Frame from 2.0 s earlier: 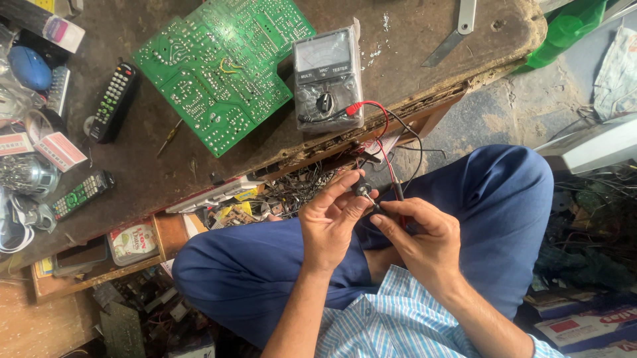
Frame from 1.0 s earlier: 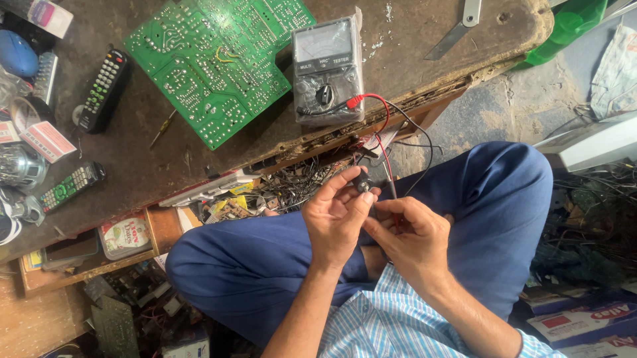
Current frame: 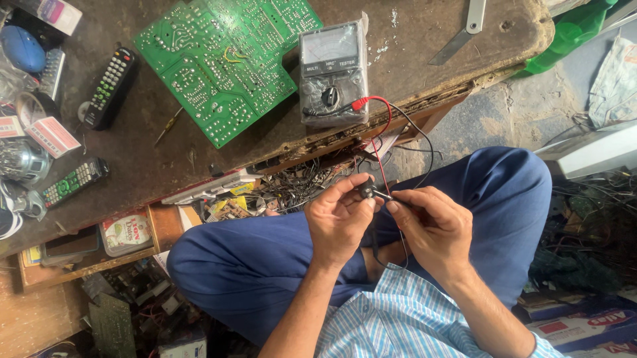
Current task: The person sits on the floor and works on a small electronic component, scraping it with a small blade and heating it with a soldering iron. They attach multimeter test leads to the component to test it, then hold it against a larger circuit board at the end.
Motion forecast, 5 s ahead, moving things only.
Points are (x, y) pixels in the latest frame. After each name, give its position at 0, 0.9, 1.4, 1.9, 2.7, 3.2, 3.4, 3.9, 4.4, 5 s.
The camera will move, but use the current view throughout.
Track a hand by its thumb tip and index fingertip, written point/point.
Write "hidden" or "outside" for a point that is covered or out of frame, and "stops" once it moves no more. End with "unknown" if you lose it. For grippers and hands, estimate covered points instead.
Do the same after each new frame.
small black cylindrical capacitor: (365, 189) (369, 190) (356, 178) (364, 178) (361, 182) (365, 185) (366, 184) (366, 183) (365, 177) (397, 200)
red and black test leads with probes: (392, 197) (392, 197) (383, 213) (396, 196) (395, 194) (396, 196) (396, 196) (396, 197) (399, 195) (454, 194)
left hand: (370, 200)/(368, 177) (372, 201)/(370, 177) (359, 189)/(357, 166) (364, 194)/(360, 163) (366, 194)/(359, 167) (371, 196)/(367, 171) (371, 196)/(367, 170) (371, 195)/(367, 168) (373, 189)/(367, 164) (402, 206)/(401, 193)
right hand: (391, 203)/(397, 193) (386, 204)/(389, 196) (373, 238)/(369, 229) (392, 204)/(391, 197) (392, 200)/(396, 193) (391, 204)/(394, 189) (388, 205)/(392, 190) (387, 206)/(391, 191) (405, 200)/(401, 192) (443, 189)/(429, 190)

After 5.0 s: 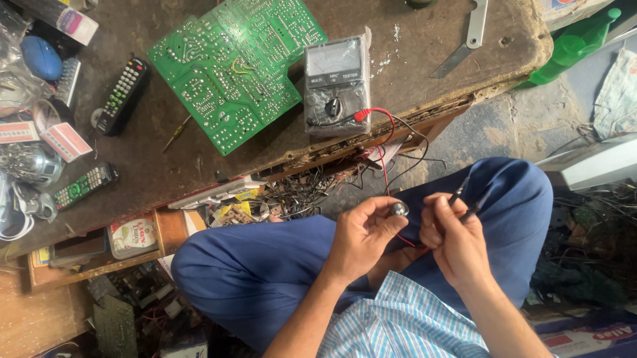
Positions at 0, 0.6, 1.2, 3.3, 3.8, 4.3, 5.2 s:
small black cylindrical capacitor: (398, 210) (436, 196) (515, 172) (532, 151) (533, 156) (528, 159) (515, 159)
grey analog multimeter: (336, 87) (336, 87) (336, 87) hidden hidden hidden (66, 121)
red and black test leads with probes: (456, 204) (455, 198) (386, 151) (150, 147) stops
left hand: (402, 216)/(402, 203) (427, 245)/(408, 197) (367, 157)/(375, 145) unknown
right hand: (443, 200)/(429, 200) (460, 186)/(429, 192) (540, 157)/(521, 157) (539, 134)/(529, 148) (548, 137)/(526, 142) (551, 141)/(529, 146) (536, 141)/(516, 148)

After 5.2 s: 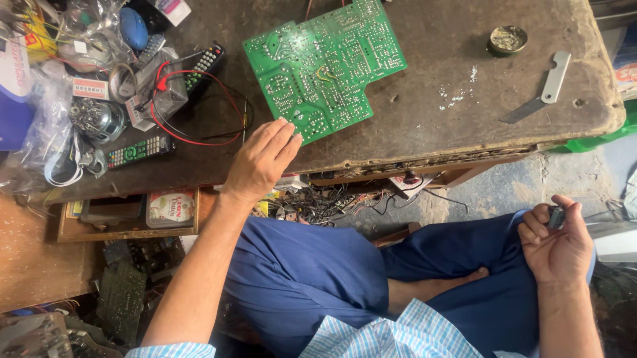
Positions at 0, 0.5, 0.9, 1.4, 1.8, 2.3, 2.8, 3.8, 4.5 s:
small black cylindrical capacitor: (556, 217) (552, 217) (551, 218) (550, 217) (548, 216) (546, 216) (553, 216) (511, 209) (327, 107)
large green and orange circuit board: (323, 75) (331, 74) (341, 76) (354, 80) (357, 50) (282, 47) (281, 56) (279, 59) (286, 52)
left hand: (290, 151)/(297, 136) (306, 152)/(311, 138) (330, 156)/(335, 143) (343, 153)/(347, 138) (303, 105)/(300, 89) (196, 55)/(204, 48) (197, 73)/(204, 64) (202, 66)/(202, 48) (212, 67)/(213, 50)
right hand: (581, 204)/(559, 206) (578, 205)/(556, 206) (575, 207)/(554, 208) (574, 207)/(553, 209) (573, 207)/(552, 209) (571, 208)/(550, 209) (577, 202)/(555, 204) (514, 212)/(517, 200) (337, 117)/(333, 100)

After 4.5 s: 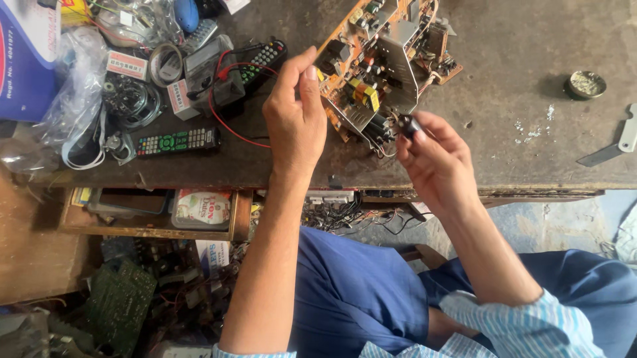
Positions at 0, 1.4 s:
small black cylindrical capacitor: (410, 126) (392, 111)
right hand: (420, 138)/(417, 121) (400, 120)/(400, 101)

